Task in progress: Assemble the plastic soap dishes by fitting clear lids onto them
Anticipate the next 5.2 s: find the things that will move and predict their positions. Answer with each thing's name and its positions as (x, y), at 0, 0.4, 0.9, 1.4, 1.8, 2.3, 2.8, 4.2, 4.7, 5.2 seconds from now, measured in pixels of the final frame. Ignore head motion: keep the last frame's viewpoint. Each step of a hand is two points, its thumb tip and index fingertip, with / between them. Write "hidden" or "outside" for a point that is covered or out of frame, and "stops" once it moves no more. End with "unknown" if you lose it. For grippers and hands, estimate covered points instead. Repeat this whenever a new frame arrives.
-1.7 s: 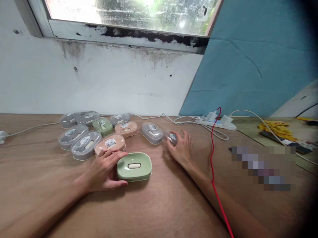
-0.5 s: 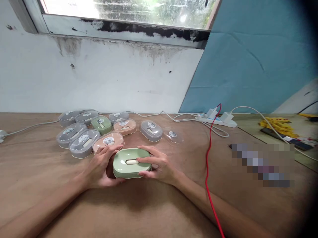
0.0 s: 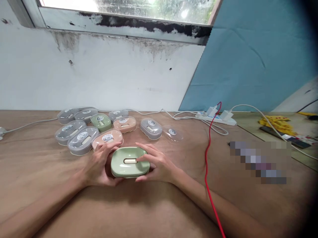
green soap dish shell: (130, 162) (132, 156) (171, 126) (178, 131) stops
gray soap dish shell: (151, 128) (151, 128) (151, 128) (148, 127) (148, 128) (129, 167) (125, 160) (146, 129) (150, 125) (150, 125)
pink soap dish shell: (108, 139) (108, 139) (108, 139) (108, 139) (108, 139) (108, 139) (108, 139) (107, 139) (116, 148) (116, 148)
cream soap dish base: hidden (115, 167) (132, 160) (134, 155) (133, 155) (129, 146) stops
clear lid with sticker: (151, 123) (151, 123) (151, 123) (150, 123) (149, 123) (133, 139) (148, 140) (148, 140) hidden hidden
clear lid with sticker: (108, 138) (108, 138) (108, 138) (108, 138) (108, 138) (108, 138) (108, 138) (105, 136) (117, 145) (141, 133)
left hand: (120, 174)/(121, 144) (119, 172)/(118, 139) (121, 171)/(126, 157) (121, 163)/(128, 159) (125, 158)/(127, 149) (124, 155)/(121, 139) (124, 171)/(123, 146) (113, 146)/(105, 132) (117, 156)/(116, 138) (116, 158)/(110, 130)
right hand: (136, 183)/(137, 163) (136, 174)/(136, 154) (168, 132)/(178, 123) (144, 130)/(151, 118) (146, 132)/(150, 119) (136, 155)/(127, 133) (136, 141)/(133, 125) (138, 138)/(141, 130) (121, 157)/(115, 136) (137, 141)/(137, 127)

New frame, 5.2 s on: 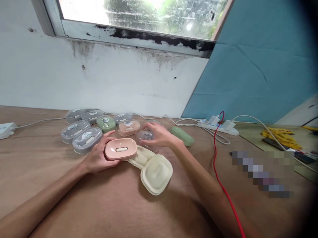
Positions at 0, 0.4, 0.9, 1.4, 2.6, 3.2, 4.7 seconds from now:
pink soap dish shell: (121, 149) (122, 150) (148, 133) (152, 134) hidden hidden hidden
gray soap dish shell: (87, 140) (87, 140) (95, 137) (118, 153) (152, 124) hidden hidden
pink soap dish shell: (129, 128) (129, 128) (129, 128) (129, 128) (129, 126) (128, 122) (145, 129)
clear lid with sticker: (87, 136) (87, 136) (93, 134) (116, 149) (145, 138) stops
clear lid with sticker: (128, 123) (128, 123) (128, 123) (128, 123) (128, 123) (127, 117) (118, 136)
left hand: (119, 159)/(116, 131) (120, 159)/(114, 130) (102, 140)/(94, 129) (117, 164)/(118, 133) (127, 134)/(121, 123) (129, 132)/(122, 112) (108, 131)/(112, 116)
right hand: (141, 144)/(142, 131) (128, 163)/(124, 155) (149, 138)/(150, 127) (124, 163)/(115, 134) (151, 128)/(157, 133) (138, 135)/(139, 121) (144, 133)/(145, 124)

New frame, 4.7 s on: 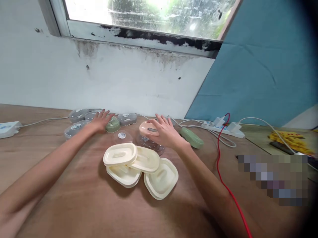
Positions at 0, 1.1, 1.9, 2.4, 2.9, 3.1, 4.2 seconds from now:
pink soap dish shell: (149, 130) (131, 125) stops
green soap dish shell: (113, 124) (129, 146) (149, 125) (147, 138) stops
gray soap dish shell: (127, 118) (127, 118) (127, 118) (121, 114) (127, 139) (122, 136) (147, 126)
gray soap dish shell: (75, 130) (75, 130) (75, 130) (75, 130) (75, 130) (75, 130) (89, 121)
clear lid with sticker: (126, 116) (126, 116) (126, 116) (121, 111) (138, 120) hidden hidden
clear lid with sticker: (77, 127) (77, 127) (77, 127) (77, 127) (77, 127) (79, 125) (86, 118)
left hand: (111, 131)/(115, 116) (124, 156)/(123, 126) (125, 118)/(123, 110) (123, 117)/(116, 107) (119, 144)/(119, 116) (114, 139)/(114, 122) (97, 130)/(92, 115)
right hand: (148, 134)/(148, 125) (142, 138)/(143, 127) (150, 132)/(149, 128) (151, 128)/(154, 115) (144, 132)/(140, 121) (144, 128)/(141, 126) (141, 129)/(142, 121)

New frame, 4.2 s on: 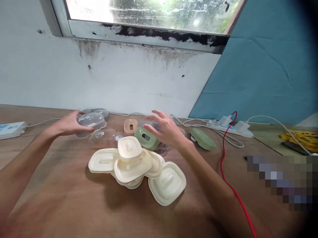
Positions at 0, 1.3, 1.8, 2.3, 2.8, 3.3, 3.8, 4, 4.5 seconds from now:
gray soap dish shell: (91, 122) (153, 129) hidden hidden hidden hidden hidden hidden hidden
gray soap dish shell: (101, 113) (102, 115) (100, 116) (108, 110) (136, 135) (132, 132) (150, 122) (154, 123) (157, 125)
clear lid with sticker: (87, 118) (120, 121) stops
left hand: (99, 130)/(94, 116) (109, 120)/(106, 115) (109, 110)/(107, 107) (110, 116)/(106, 107) (128, 146)/(129, 116) (124, 140)/(123, 112) (106, 115)/(100, 107) (90, 113)/(83, 109) (94, 119)/(91, 114)
right hand: (143, 129)/(144, 121) (156, 137)/(152, 125) (159, 128)/(153, 119) (155, 117)/(152, 111) (139, 148)/(135, 127) (139, 135)/(137, 128) (149, 126)/(151, 122) (156, 130)/(153, 118) (155, 120)/(153, 116)

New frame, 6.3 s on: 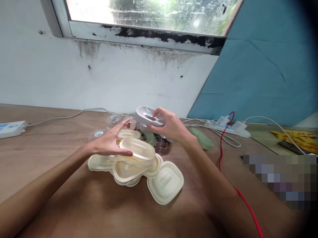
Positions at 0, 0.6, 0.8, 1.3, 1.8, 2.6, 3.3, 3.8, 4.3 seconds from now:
gray soap dish shell: (150, 118) (117, 119) stops
cream soap dish base: (165, 182) (165, 182) (165, 182) (162, 155) (172, 158) stops
cream soap dish base: (137, 149) (141, 139) (130, 135) (131, 136) (131, 143) (141, 145) (133, 182) (135, 176) (135, 176)
left hand: (133, 153)/(131, 118) (128, 167)/(142, 147) (118, 160)/(130, 143) (122, 156)/(130, 144) (119, 159)/(131, 150) (120, 162)/(126, 148) (126, 203)/(129, 177) (127, 194)/(132, 166) (123, 191)/(130, 164)
right hand: (148, 126)/(151, 119) (162, 121)/(161, 112) (147, 152)/(150, 128) (151, 152)/(150, 137) (144, 162)/(145, 159) (156, 152)/(152, 149) (144, 201)/(139, 170) (162, 127)/(164, 122) (164, 128)/(163, 129)

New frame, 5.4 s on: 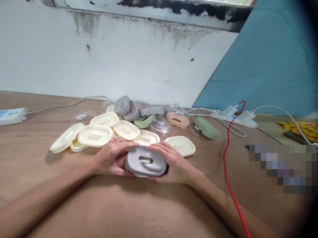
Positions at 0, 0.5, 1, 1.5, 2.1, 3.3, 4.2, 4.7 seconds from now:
gray soap dish shell: (146, 161) (146, 163) (143, 166) (143, 167) (144, 165) (144, 161) (145, 167) (145, 168)
clear lid with sticker: (160, 124) (160, 124) (160, 124) (160, 124) (160, 124) (187, 116) (148, 158) (147, 158)
left hand: (133, 176)/(140, 145) (133, 177)/(140, 145) (134, 179)/(144, 150) (132, 184)/(143, 149) (135, 181)/(145, 148) (135, 175)/(141, 141) (134, 176)/(139, 141) (133, 178)/(140, 143)
right hand: (151, 177)/(146, 149) (150, 180)/(144, 150) (148, 187)/(143, 151) (148, 191)/(141, 152) (164, 139)/(163, 123) (198, 131)/(197, 122) (156, 176)/(148, 149) (154, 176)/(145, 151)

